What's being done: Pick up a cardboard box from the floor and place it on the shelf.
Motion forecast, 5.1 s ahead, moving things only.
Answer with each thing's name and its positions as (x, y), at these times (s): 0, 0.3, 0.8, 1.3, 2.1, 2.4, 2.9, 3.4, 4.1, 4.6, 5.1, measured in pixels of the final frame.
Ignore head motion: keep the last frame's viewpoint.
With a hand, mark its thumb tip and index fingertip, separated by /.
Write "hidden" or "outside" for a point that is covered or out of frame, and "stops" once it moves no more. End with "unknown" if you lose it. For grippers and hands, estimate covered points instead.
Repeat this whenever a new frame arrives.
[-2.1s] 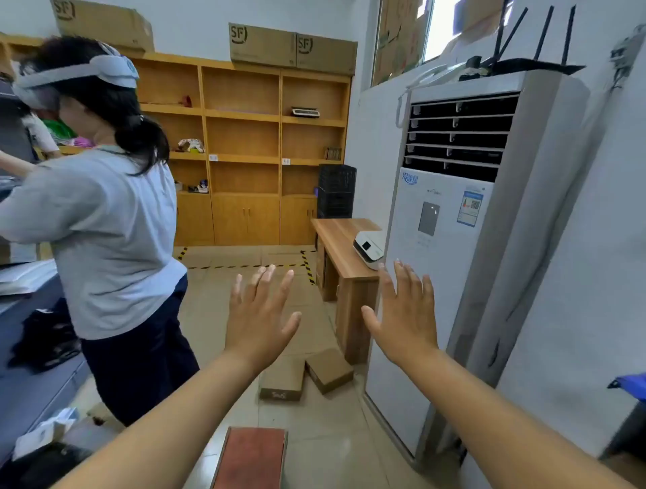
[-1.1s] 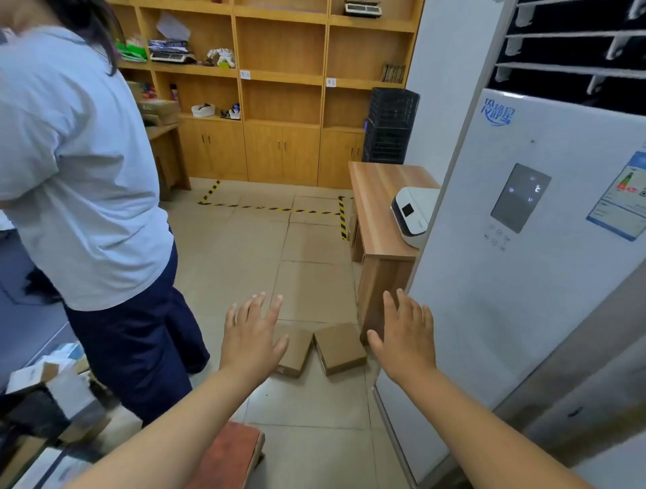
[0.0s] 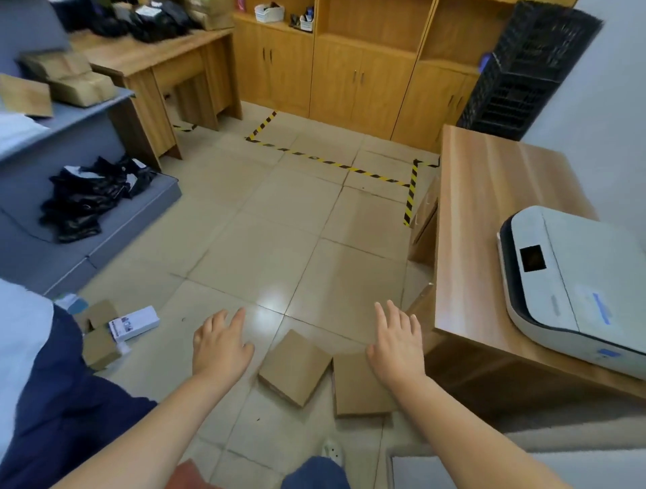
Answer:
brown cardboard box labeled 枣庄: (295, 367) (295, 367) (295, 367) (295, 367) (289, 361) (294, 330) (325, 253) (347, 200) (357, 162) (374, 142) (381, 123)
left hand: (247, 339)/(240, 303) (271, 317)/(261, 292) (274, 346)/(263, 330) (277, 375)/(266, 367) (274, 371)/(268, 361) (269, 333)/(272, 323) (284, 240)/(274, 231) (284, 157)/(300, 161) (293, 129)/(302, 112) (314, 114)/(316, 106) (328, 128)/(297, 74)
right hand: (376, 337)/(379, 297) (363, 301)/(361, 273) (331, 323)/(330, 306) (317, 344)/(316, 334) (312, 344)/(312, 341) (320, 318)/(319, 317) (365, 240)/(357, 239) (413, 185)/(402, 190) (439, 147)/(418, 166) (433, 137)/(427, 158) (458, 119)/(471, 115)

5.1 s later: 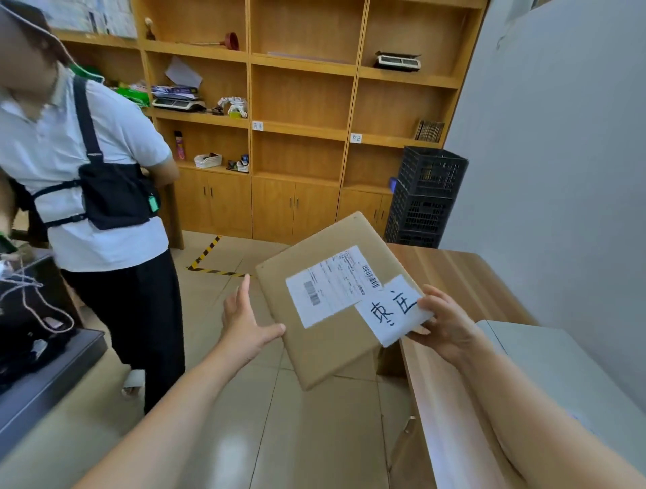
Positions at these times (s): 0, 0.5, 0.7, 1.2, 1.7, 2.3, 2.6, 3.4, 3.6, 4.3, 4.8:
brown cardboard box labeled 枣庄: (335, 297) (372, 313) (390, 307) (386, 282) (319, 216) (294, 180) (305, 166) (311, 152) (310, 149) (336, 153) (360, 146)
left hand: (285, 324)/(246, 273) (316, 322)/(305, 277) (342, 321)/(322, 275) (344, 300)/(318, 266) (288, 235)/(272, 219) (272, 206)/(261, 183) (287, 189)/(277, 164) (299, 169)/(291, 152) (298, 166)/(291, 151) (325, 165)/(320, 152) (350, 157)/(348, 146)
right hand: (411, 304)/(417, 289) (448, 275)/(446, 254) (465, 270)/(455, 254) (432, 259)/(436, 251) (344, 248)/(371, 217) (310, 209)/(323, 187) (316, 192)/(327, 173) (317, 171)/(328, 157) (315, 166)/(326, 153) (340, 166)/(350, 156) (364, 160)/(374, 151)

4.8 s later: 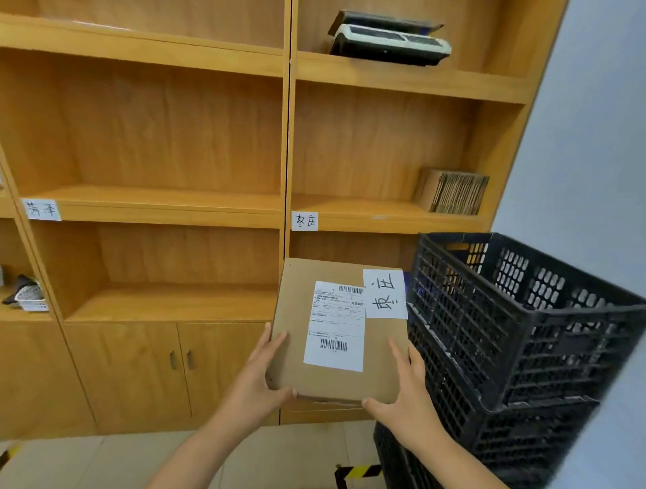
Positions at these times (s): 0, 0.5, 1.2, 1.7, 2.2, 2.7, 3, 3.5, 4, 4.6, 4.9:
brown cardboard box labeled 枣庄: (337, 329) (337, 267) (333, 212) (332, 199) (329, 198) (323, 196) stops
left hand: (298, 388)/(286, 326) (306, 297)/(300, 259) (314, 234)/(307, 206) (323, 217)/(321, 197) (321, 205)/(321, 193) (310, 208)/(318, 190) (303, 205)/(314, 188) (304, 202)/(313, 185) (320, 208)/(323, 196) (319, 222)/(324, 208) (330, 236)/(337, 223)
right hand: (363, 398)/(393, 336) (349, 299)/(371, 262) (343, 237)/(359, 209) (349, 215)/(357, 194) (351, 203)/(353, 195) (346, 203)/(344, 187) (341, 204)/(339, 187) (340, 200)/(339, 181) (354, 204)/(357, 183) (342, 221)/(352, 203) (355, 238)/(367, 220)

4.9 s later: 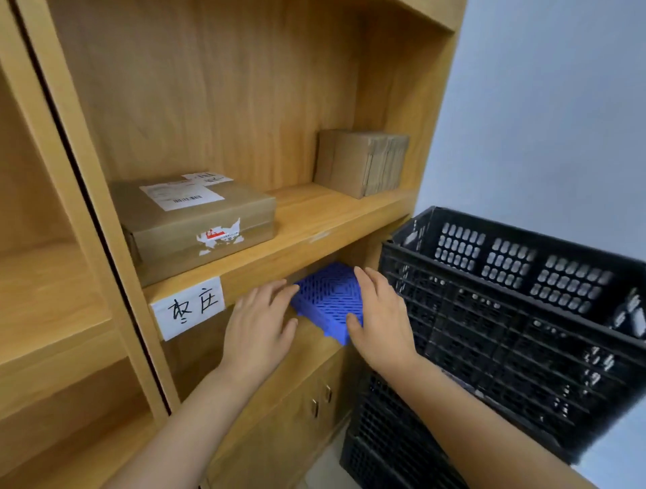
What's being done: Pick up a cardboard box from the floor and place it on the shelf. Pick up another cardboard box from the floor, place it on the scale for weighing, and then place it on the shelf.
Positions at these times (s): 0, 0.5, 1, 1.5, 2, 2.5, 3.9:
left hand: (293, 326)/(293, 290) (593, 438)/(589, 396) unknown
right hand: (350, 312)/(358, 266) outside unknown

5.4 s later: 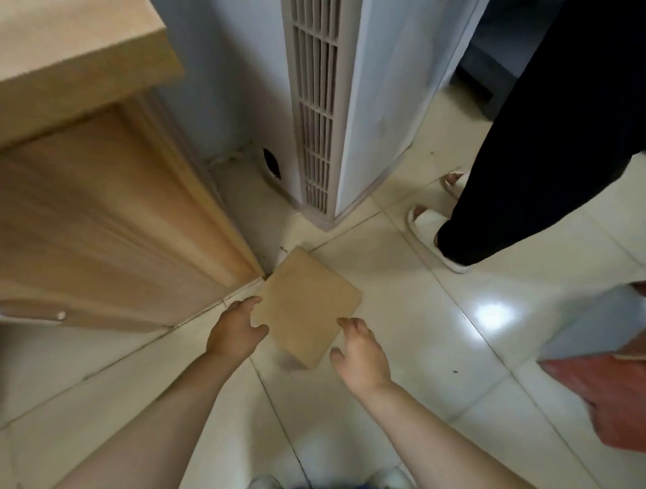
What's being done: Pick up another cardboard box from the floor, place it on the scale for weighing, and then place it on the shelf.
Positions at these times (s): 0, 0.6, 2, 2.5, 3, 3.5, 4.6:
brown cardboard box labeled 菏泽: (307, 305) (307, 309) (567, 356) hidden hidden hidden hidden
right hand: (336, 349)/(338, 318) (331, 337)/(349, 315) unknown

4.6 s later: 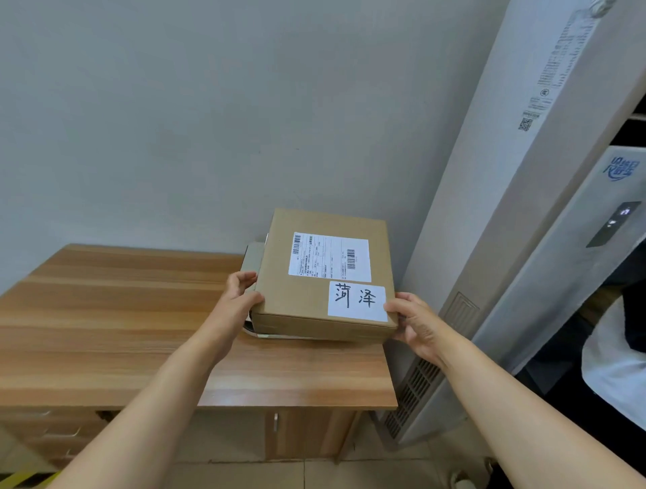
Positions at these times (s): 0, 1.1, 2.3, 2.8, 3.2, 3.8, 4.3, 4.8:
brown cardboard box labeled 菏泽: (325, 274) (344, 253) (152, 345) outside outside hidden hidden hidden
left hand: (260, 293)/(257, 273) (331, 301)/(290, 283) (87, 454)/(16, 432) outside unknown
right hand: (381, 308)/(384, 297) (380, 288)/(420, 277) (238, 356)/(238, 305) outside outside outside unknown

